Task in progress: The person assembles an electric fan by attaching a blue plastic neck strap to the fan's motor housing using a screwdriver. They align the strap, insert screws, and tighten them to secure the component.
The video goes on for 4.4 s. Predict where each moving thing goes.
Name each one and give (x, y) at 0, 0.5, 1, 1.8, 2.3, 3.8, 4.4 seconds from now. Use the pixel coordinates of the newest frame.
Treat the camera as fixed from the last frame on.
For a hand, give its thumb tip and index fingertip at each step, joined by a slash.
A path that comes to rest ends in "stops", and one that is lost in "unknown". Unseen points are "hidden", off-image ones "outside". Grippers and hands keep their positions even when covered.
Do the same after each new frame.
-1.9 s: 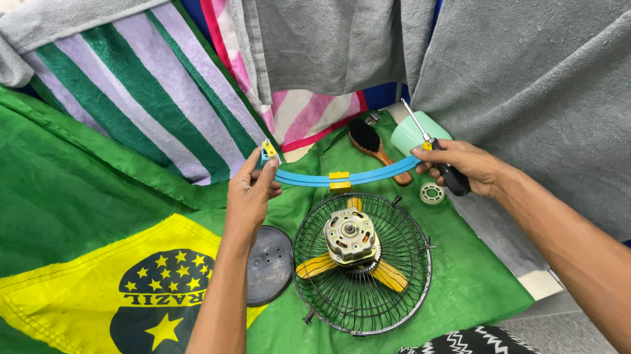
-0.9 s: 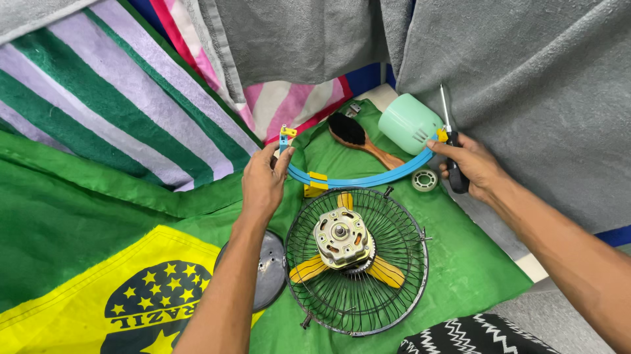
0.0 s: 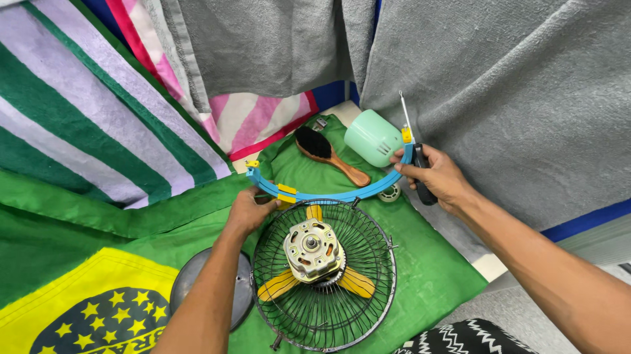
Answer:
blue curved plastic strap with yellow clips: (331, 197) (324, 193) (318, 192) (324, 193) (307, 195) (298, 205) (298, 205)
black-handled screwdriver: (417, 150) (403, 138) (389, 132) (400, 147) (384, 173) (389, 213) (385, 221)
fan cage with motor and yellow blades: (321, 270) (321, 270) (321, 270) (321, 270) (321, 270) (324, 256) (327, 260)
left hand: (277, 202)/(272, 185) (267, 199)/(260, 184) (261, 203)/(251, 186) (269, 204)/(261, 194) (276, 205)/(270, 196) (249, 282)/(251, 269) (255, 308)/(254, 286)
right hand: (397, 167)/(396, 155) (387, 155)/(388, 150) (376, 151)/(373, 144) (383, 165)/(384, 159) (365, 180)/(367, 177) (376, 218)/(373, 221) (373, 225)/(366, 231)

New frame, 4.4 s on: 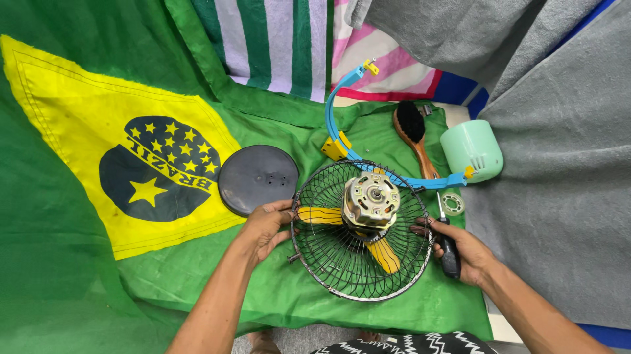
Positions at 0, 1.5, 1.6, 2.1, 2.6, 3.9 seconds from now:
black-handled screwdriver: (444, 224) (469, 263) (469, 265) (485, 246) (480, 202) (491, 205)
fan cage with motor and yellow blades: (364, 225) (376, 234) stops
left hand: (295, 216)/(302, 200) (338, 196)/(330, 196) (339, 196)/(332, 197) (340, 184)/(330, 188) (339, 181)/(314, 165) (345, 155)/(332, 152)
right hand: (432, 221)/(419, 223) (450, 267)/(443, 261) (451, 270)/(444, 263) (466, 250)/(463, 245) (451, 193)/(456, 198) (469, 201)/(468, 199)

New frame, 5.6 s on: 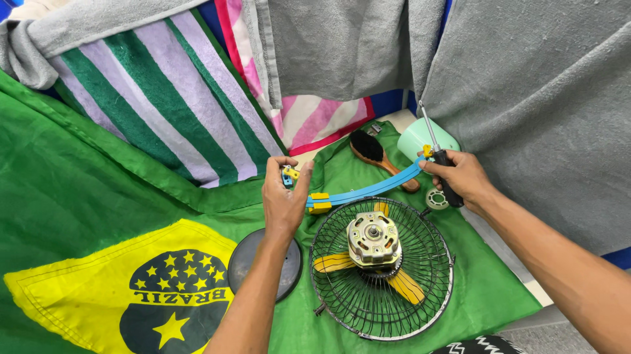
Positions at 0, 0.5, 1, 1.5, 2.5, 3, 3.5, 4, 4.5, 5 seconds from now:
blue curved plastic strap with yellow clips: (347, 197) (348, 197) (350, 198) (339, 196) (314, 202) (286, 208) (292, 198) (311, 195) (318, 195) (316, 197)
black-handled screwdriver: (439, 155) (440, 155) (439, 156) (456, 175) (360, 207) (354, 212) (366, 208) (449, 212) (478, 258) (464, 260)
fan cage with motor and yellow blades: (379, 264) (379, 264) (379, 264) (379, 264) (361, 257) (356, 258) (359, 255) (368, 259) stops
left hand: (309, 164)/(294, 165) (298, 165)/(295, 163) (299, 165)/(299, 155) (280, 185)/(274, 174) (280, 218)/(273, 203) (254, 219)/(242, 204) (256, 218)/(245, 206) (280, 229)/(270, 216) (303, 257)/(296, 239) (295, 249)/(291, 231)
right hand: (422, 165)/(423, 166) (423, 164)/(425, 165) (422, 166)/(425, 168) (438, 183)/(435, 187) (350, 233)/(356, 221) (345, 229)/(350, 222) (352, 226)/(354, 218) (427, 220)/(427, 217) (449, 257)/(448, 255) (442, 252)/(445, 266)

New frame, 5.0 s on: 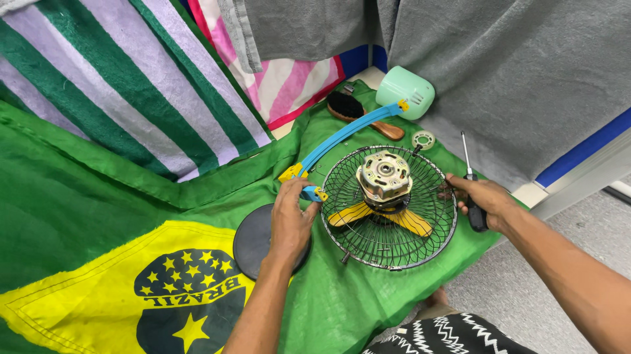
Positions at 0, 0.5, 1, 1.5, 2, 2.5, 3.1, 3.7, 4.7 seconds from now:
blue curved plastic strap with yellow clips: (325, 148) (335, 152) (341, 150) (345, 144) (353, 154) (342, 166) (339, 198) stops
black-handled screwdriver: (470, 181) (467, 171) (455, 164) (446, 162) (444, 169) (481, 189) (427, 168) (418, 180) (421, 185)
fan cage with motor and yellow blades: (387, 202) (393, 199) (393, 200) (384, 201) (389, 201) (411, 185) (361, 156) (356, 160) (358, 163)
left hand: (318, 202)/(310, 184) (301, 167)/(290, 164) (302, 162)/(295, 159) (309, 178)/(304, 181) (298, 167)/(297, 169) (290, 177)/(288, 175) (297, 209)/(292, 205) (298, 207)/(287, 194) (291, 186)/(285, 186)
right hand: (449, 179)/(454, 192) (446, 163)/(446, 181) (436, 163)/(435, 182) (429, 162)/(428, 177) (426, 167)/(421, 182) (470, 159)/(453, 169) (428, 140)/(402, 167) (415, 145)/(389, 177) (416, 147)/(389, 177)

